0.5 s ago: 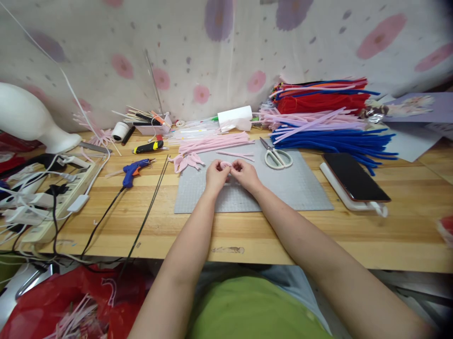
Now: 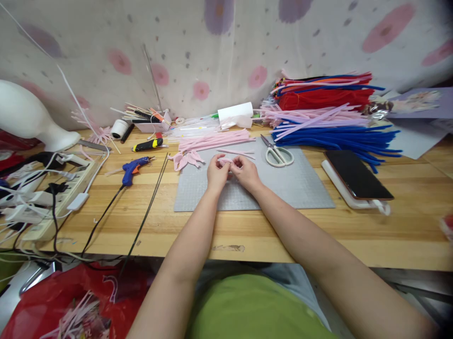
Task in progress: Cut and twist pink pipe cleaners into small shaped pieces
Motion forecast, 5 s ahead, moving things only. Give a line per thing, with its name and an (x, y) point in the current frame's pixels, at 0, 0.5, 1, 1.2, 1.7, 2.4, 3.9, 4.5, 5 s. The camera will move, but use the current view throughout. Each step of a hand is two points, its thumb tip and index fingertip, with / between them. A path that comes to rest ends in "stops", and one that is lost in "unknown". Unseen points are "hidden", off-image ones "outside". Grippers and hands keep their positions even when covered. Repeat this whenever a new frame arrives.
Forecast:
left hand: (228, 165)/(226, 156) (228, 164)/(227, 161) (229, 163)/(229, 165) (227, 163)/(228, 164) (230, 164)/(230, 166) (228, 162)/(225, 161) (221, 160)/(221, 163) (226, 158)/(227, 161) (227, 156)/(229, 162)

